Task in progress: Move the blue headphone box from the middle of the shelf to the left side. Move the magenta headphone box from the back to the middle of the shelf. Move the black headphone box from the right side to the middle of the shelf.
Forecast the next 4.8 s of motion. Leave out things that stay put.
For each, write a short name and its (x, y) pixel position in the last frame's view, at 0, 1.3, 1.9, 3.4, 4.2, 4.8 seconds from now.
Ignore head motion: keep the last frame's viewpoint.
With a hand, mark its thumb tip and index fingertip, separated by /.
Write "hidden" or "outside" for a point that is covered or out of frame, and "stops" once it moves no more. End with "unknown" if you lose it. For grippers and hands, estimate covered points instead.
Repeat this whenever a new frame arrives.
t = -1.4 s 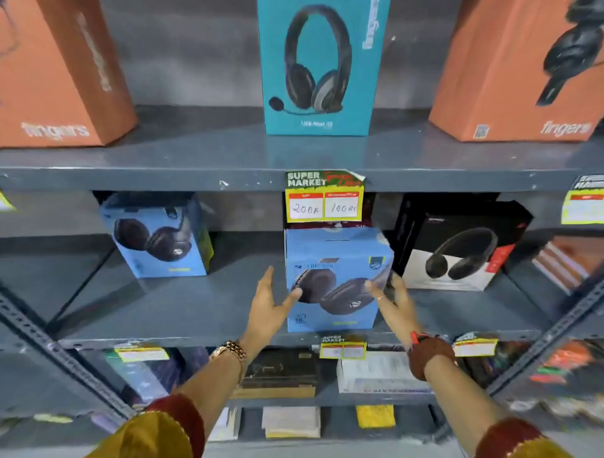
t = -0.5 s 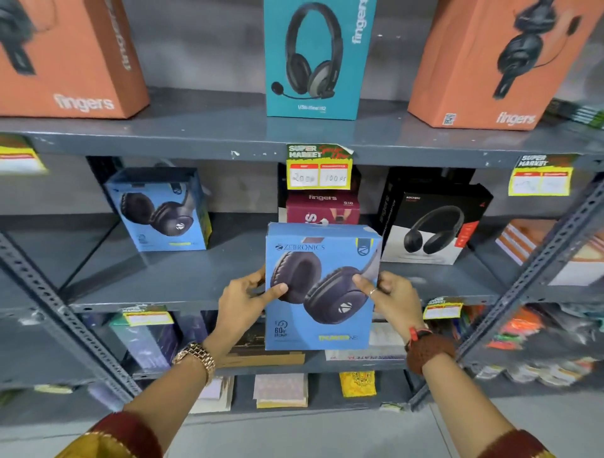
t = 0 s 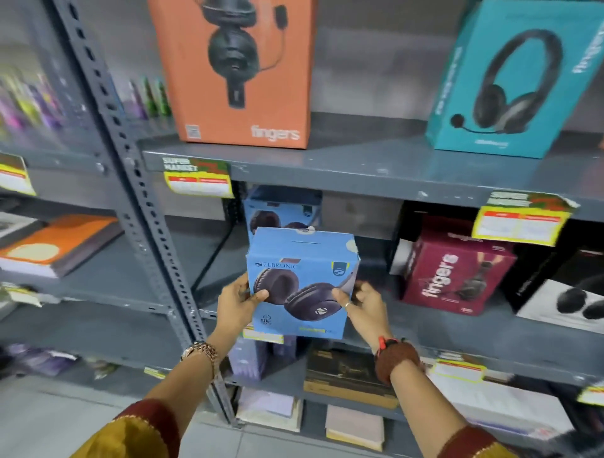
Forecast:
blue Zebronics headphone box: (301, 283) (254, 251) stops
magenta Fingers headphone box: (455, 268) (455, 268) (459, 282) (348, 274) stops
black and white headphone box: (564, 286) (564, 286) (564, 286) (564, 286) (564, 286) (603, 316)
left hand: (264, 296)/(263, 279) (389, 293)/(389, 279) (409, 279)/(407, 266) (341, 337)/(350, 319) (557, 296)/(539, 270) (566, 320)/(549, 286)
right hand: (333, 292)/(340, 286) (495, 313)/(500, 308) (495, 292)/(494, 281) (459, 330)/(465, 312) outside outside

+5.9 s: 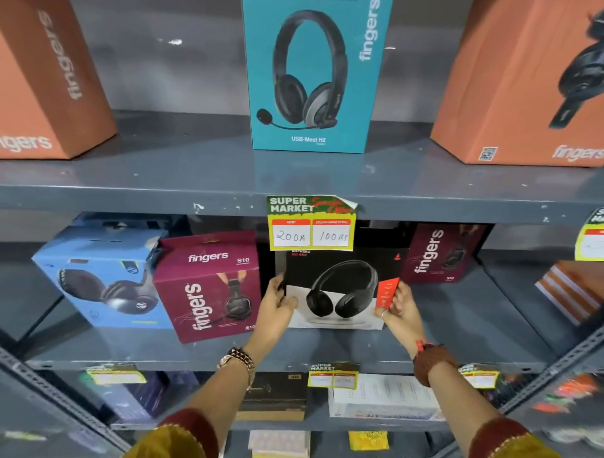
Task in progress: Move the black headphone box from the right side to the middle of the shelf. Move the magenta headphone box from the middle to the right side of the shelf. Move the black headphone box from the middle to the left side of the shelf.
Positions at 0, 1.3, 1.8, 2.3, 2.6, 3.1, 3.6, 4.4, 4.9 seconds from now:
magenta Fingers headphone box: (210, 288) (276, 362) (467, 313) (472, 292) stops
black and white headphone box: (341, 281) (358, 287) (358, 287) (358, 287) (358, 287) (358, 287) (342, 285) (330, 285) (332, 285)
left hand: (293, 303)/(285, 276) (218, 387)/(236, 371) (478, 328)/(467, 322) (476, 293)/(446, 285) (472, 293)/(454, 288) (346, 315)/(327, 305) (292, 287)/(275, 285) (268, 295)/(270, 292) (141, 325)/(139, 320)
right hand: (379, 317)/(389, 286) (334, 387)/(324, 349) (540, 346)/(532, 316) (535, 316)/(528, 288) (532, 319)/(529, 282) (497, 308)/(499, 264) (385, 314)/(391, 281) (378, 326)/(383, 281) (300, 354)/(296, 324)

